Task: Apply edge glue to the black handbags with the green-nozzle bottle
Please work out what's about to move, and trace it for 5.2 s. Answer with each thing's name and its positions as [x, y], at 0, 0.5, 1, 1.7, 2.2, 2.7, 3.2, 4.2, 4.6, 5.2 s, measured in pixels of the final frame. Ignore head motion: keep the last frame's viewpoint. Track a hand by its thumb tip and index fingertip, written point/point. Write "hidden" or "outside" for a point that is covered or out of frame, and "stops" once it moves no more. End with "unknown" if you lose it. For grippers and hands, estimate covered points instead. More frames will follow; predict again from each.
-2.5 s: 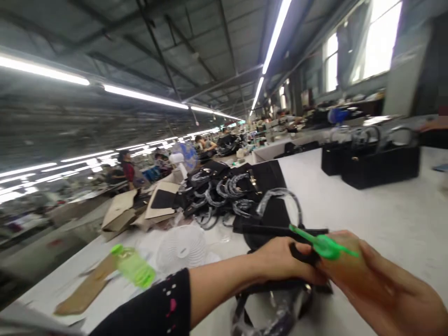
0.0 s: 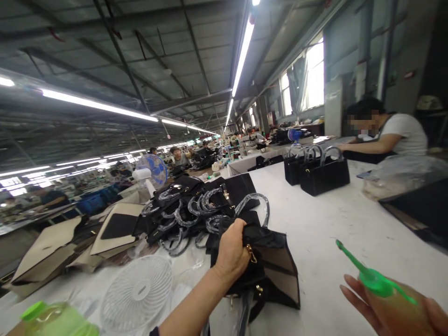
green-nozzle glue bottle: hidden hidden hidden [374, 302] [368, 295] [368, 293] [377, 312] outside outside outside
black handbag with wrapped handles: [255, 266] [269, 279] [278, 328] outside outside outside outside outside outside outside
left hand: [245, 242]/[249, 230] [254, 225]/[261, 228] [286, 259]/[287, 263] [293, 272]/[288, 273] stops

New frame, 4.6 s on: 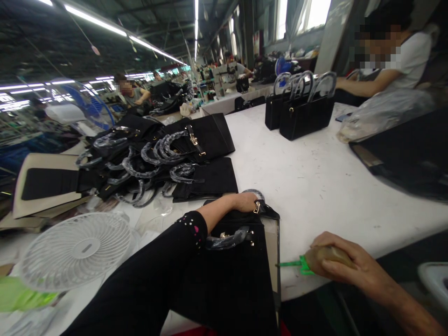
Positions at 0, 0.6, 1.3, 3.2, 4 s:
green-nozzle glue bottle: [327, 260] [330, 276] [331, 278] [336, 288] [333, 299]
right hand: [322, 257]/[315, 250] [325, 271]/[317, 261] [328, 275]/[320, 262] [329, 299]/[319, 284] [330, 294]/[320, 282]

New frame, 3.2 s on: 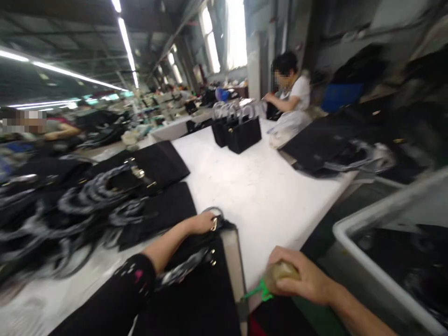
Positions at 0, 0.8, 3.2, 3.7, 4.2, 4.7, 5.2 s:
green-nozzle glue bottle: [280, 277] [282, 288] hidden [275, 258] [277, 257] [279, 269] [284, 276]
black handbag with wrapped handles: hidden [196, 308] [189, 274] [192, 278] [195, 278] [193, 290] [192, 301]

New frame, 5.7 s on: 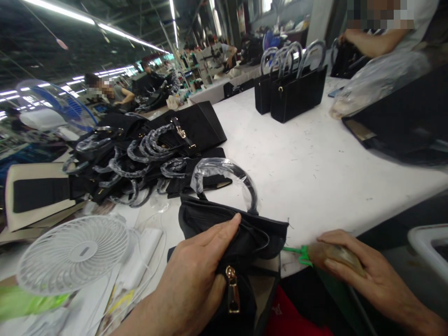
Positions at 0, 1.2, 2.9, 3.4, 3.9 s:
green-nozzle glue bottle: [332, 258] [335, 278] hidden hidden [379, 263]
black handbag with wrapped handles: [234, 266] [233, 273] hidden [303, 233] [224, 170]
right hand: [328, 261]/[322, 249] [333, 275]/[322, 261] unknown

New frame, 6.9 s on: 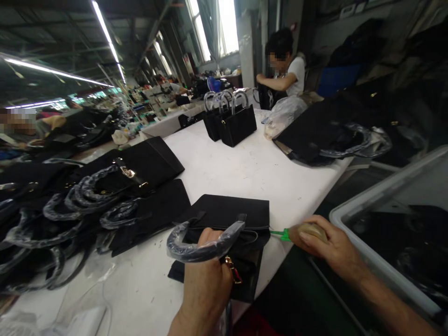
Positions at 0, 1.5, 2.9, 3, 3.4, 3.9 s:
green-nozzle glue bottle: [305, 234] [306, 247] [315, 273] [314, 271] [309, 282] [313, 296]
right hand: [304, 233]/[303, 231] [302, 241]/[300, 238] [311, 266]/[304, 256] [310, 264]/[304, 255] [305, 277]/[296, 263] [304, 284]/[293, 269]

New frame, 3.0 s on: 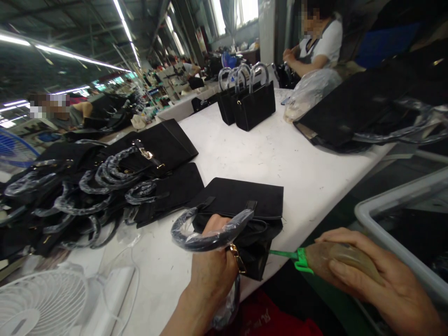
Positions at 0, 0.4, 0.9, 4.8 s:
green-nozzle glue bottle: [337, 263] [332, 273] [336, 289] [378, 191]
black handbag with wrapped handles: [241, 220] [241, 220] [241, 221] [322, 140]
left hand: [223, 240]/[239, 233] [224, 240]/[239, 232] [225, 240]/[239, 233] [295, 186]/[290, 173]
right hand: [333, 256]/[325, 245] [327, 268]/[317, 253] [326, 274]/[314, 259] [402, 185]/[392, 181]

